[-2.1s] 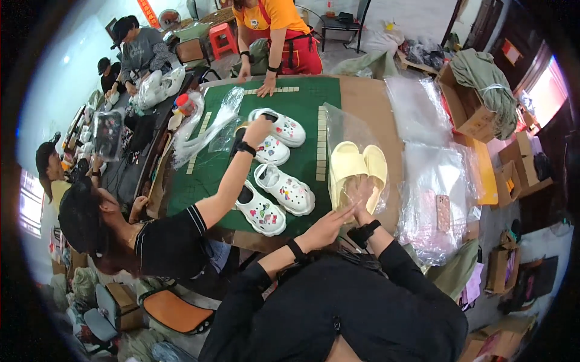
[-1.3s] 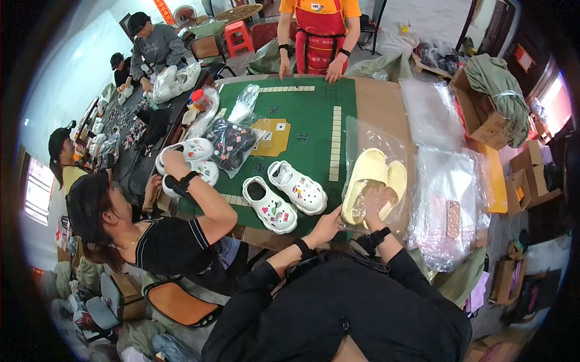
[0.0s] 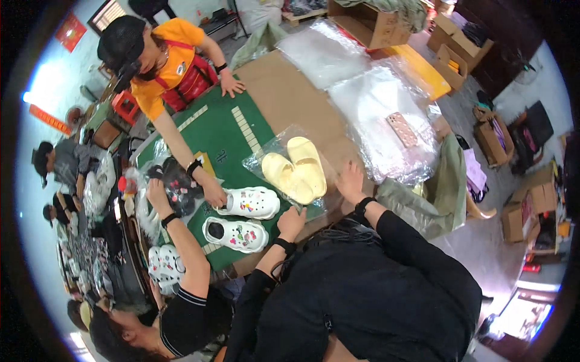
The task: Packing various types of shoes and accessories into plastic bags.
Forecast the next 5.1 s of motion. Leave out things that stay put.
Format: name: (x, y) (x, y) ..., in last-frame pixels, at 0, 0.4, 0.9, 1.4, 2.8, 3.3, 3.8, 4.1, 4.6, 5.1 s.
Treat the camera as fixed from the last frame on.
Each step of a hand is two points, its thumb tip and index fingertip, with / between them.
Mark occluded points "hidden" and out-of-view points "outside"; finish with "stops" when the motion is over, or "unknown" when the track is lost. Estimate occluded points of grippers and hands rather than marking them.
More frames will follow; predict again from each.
yellow slides in clear plastic bag: (293, 173) (308, 171) (326, 175) (446, 147) (415, 197) (413, 193) (410, 202) stops
black clogs in plastic bag: (178, 186) (178, 186) (178, 186) (178, 186) (178, 186) (178, 186) (178, 186) (179, 174) (180, 178) (199, 186)
left hand: (306, 210)/(296, 216) (280, 198)/(283, 204) (330, 200)/(336, 202) (408, 196)/(412, 175) (398, 217)/(399, 214) (376, 203)/(379, 197) (261, 198)/(250, 192) (222, 189)/(221, 194) (219, 195)/(222, 194) (261, 168)/(263, 169)
right hand: (335, 178)/(344, 164) (347, 167)/(346, 167) (326, 212)/(353, 172) (434, 185)/(446, 179) (405, 215)/(407, 213) (412, 199)/(415, 201) (340, 188)/(340, 184) (322, 230)/(320, 223) (336, 236)/(334, 228) (332, 233)/(330, 225)

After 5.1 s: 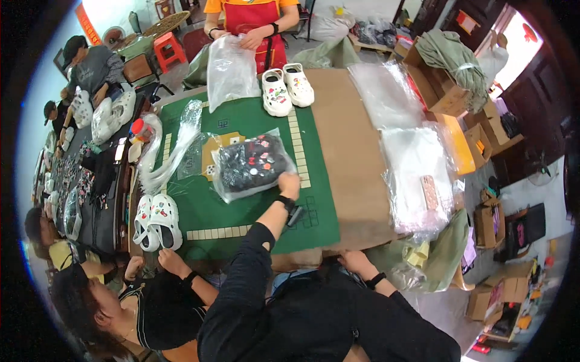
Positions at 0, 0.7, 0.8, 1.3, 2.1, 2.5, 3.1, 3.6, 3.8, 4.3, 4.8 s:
black clogs in plastic bag: (252, 165) (319, 180) (315, 181) (326, 185) (326, 188) (327, 189) (334, 156) (346, 128) stops
left hand: (301, 173)/(302, 176) (291, 188)/(294, 166) (276, 191)/(278, 171) (302, 223)/(303, 207) (314, 232)/(313, 214) (313, 234)/(312, 216) (290, 232)/(288, 221) (269, 207)/(269, 198) (245, 179)/(242, 169) (190, 138)/(187, 128) (182, 132)/(180, 131)
right hand: (342, 261)/(342, 253) (337, 258)/(339, 251) (334, 258)/(334, 250) (324, 236)/(331, 213) (326, 208)/(324, 218) (321, 215)/(321, 224) (336, 153)/(335, 160) (310, 187)/(315, 189) (315, 208)/(315, 197) (319, 231)/(316, 209) (320, 235)/(316, 211)

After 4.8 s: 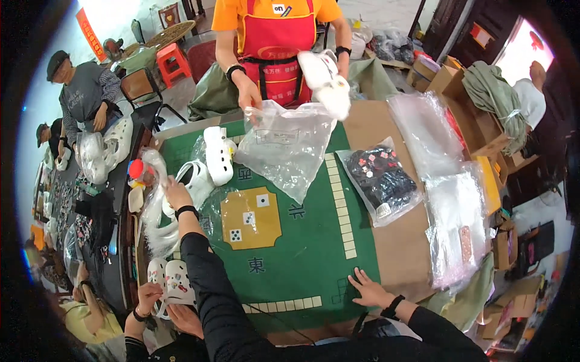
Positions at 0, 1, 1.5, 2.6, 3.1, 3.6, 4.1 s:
white clog with rabbit charm: (188, 187) (277, 268) (366, 309) (327, 279) (327, 278) (326, 278) (389, 258)
white clog with colorful charms: (218, 155) (318, 225) (396, 273) (364, 273) (353, 286) (352, 284) (362, 278)
clear plastic bag: hidden (51, 185) (51, 185) (51, 185) (250, 252) (252, 269) (308, 306)
left hand: (180, 187)/(176, 184) (268, 239)/(253, 232) (366, 308)/(357, 308) (331, 274)/(325, 273) (261, 254)/(252, 238) (262, 265)/(256, 257) (295, 277)/(295, 264)
right hand: (355, 301)/(351, 277) (350, 287)/(346, 263) (394, 256)/(400, 238) (358, 278)/(369, 267) (345, 292)/(351, 268) (334, 286)/(338, 276) (393, 259)/(384, 259)

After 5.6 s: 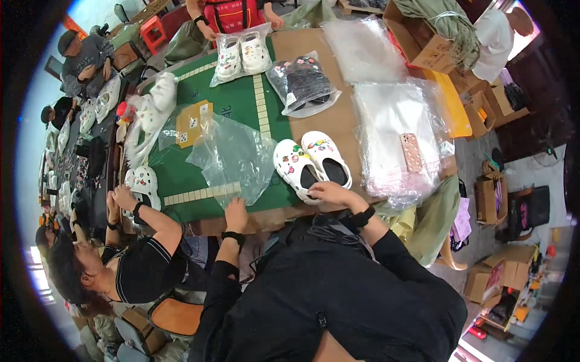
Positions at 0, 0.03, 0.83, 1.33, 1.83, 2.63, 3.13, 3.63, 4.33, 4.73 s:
white clog with rabbit charm: (326, 160) (326, 160) (326, 160) (326, 160) (327, 159) (383, 157) (356, 162) (307, 153) (304, 146) (307, 137)
white clog with colorful charms: (298, 171) (298, 171) (297, 171) (297, 172) (300, 171) (357, 163) (335, 190) (299, 188) (269, 166) (270, 146)
clear plastic bag: (232, 158) (232, 158) (233, 164) (232, 165) (250, 165) (252, 114) (294, 110) (279, 121) (260, 135) (260, 126)
left hand: (244, 206)/(244, 202) (243, 207)/(243, 204) (245, 213)/(242, 209) (246, 212)/(243, 207) (260, 214)/(258, 207) (236, 98)/(232, 90) (273, 145)/(276, 135) (264, 155)/(271, 143) (313, 179)/(328, 166) (297, 202)/(307, 180)
right hand: (309, 195)/(309, 193) (313, 193)/(312, 191) (305, 200)/(311, 187) (305, 199)/(313, 192) (310, 178)/(324, 167) (381, 174)/(381, 170) (360, 185)/(358, 171) (314, 171)/(308, 161) (302, 174)/(308, 170) (297, 160)/(300, 163)

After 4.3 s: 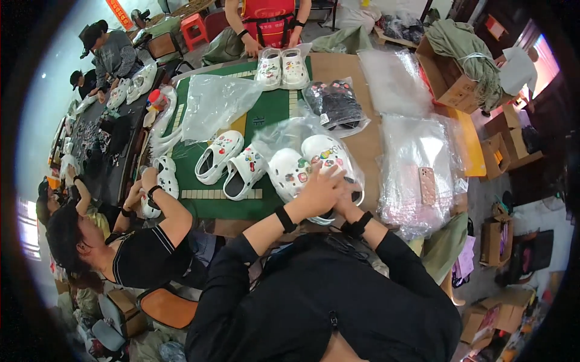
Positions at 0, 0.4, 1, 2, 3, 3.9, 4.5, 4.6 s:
white clog with rabbit charm: (332, 166) (335, 157) (334, 178) (335, 184) (340, 171) (369, 142) (407, 93) (407, 96)
white clog with colorful charms: (295, 179) (299, 160) (306, 175) (305, 182) (311, 173) (339, 137) (386, 111) (386, 111)
clear plastic bag: (299, 147) (308, 138) (302, 159) (321, 184) (325, 180) (352, 156) (395, 104) (396, 106)
left hand: (336, 197)/(352, 187) (318, 216)/(332, 197) (276, 193)/(279, 181) (289, 213)/(290, 206) (288, 192)/(290, 195) (351, 163)/(361, 161) (294, 199)/(274, 175) (293, 202)/(273, 177)
right hand: (325, 191)/(331, 189) (322, 177)/(324, 181) (315, 179)/(320, 184) (318, 184)/(323, 190) (357, 212)/(365, 198) (355, 185)/(356, 177) (417, 89)/(412, 95) (413, 84)/(410, 89)

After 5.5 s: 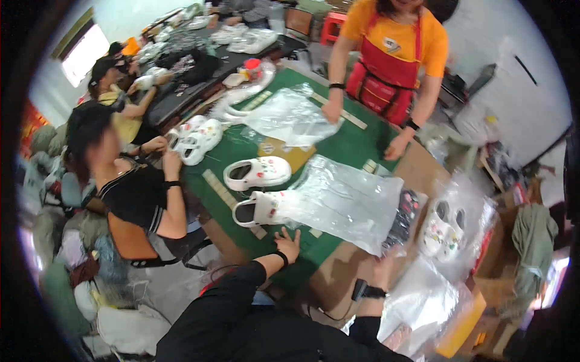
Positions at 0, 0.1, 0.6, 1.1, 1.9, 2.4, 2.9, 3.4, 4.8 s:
black clogs in plastic bag: (401, 222) (401, 222) (366, 235) (334, 258) (307, 253) (324, 292) (353, 298) (377, 265) (401, 207)
frosted printed plastic bag: (344, 203) (344, 203) (344, 203) (344, 203) (344, 203) (344, 203) (343, 212) (313, 252) (311, 232)
left hand: (292, 260)/(298, 229) (289, 260)/(293, 229) (294, 260)/(299, 229) (304, 241)/(311, 245) (290, 233)/(294, 235) (304, 256)/(303, 256) (313, 233)/(315, 236) (269, 261)/(269, 261) (269, 205)/(269, 199)
right hand: (398, 246)/(386, 243) (393, 236)/(379, 233) (397, 228)/(391, 222) (319, 238)/(316, 229) (342, 258)/(347, 260) (331, 309)/(326, 306) (354, 330)/(357, 322) (373, 288)/(378, 281) (353, 267)/(352, 263)

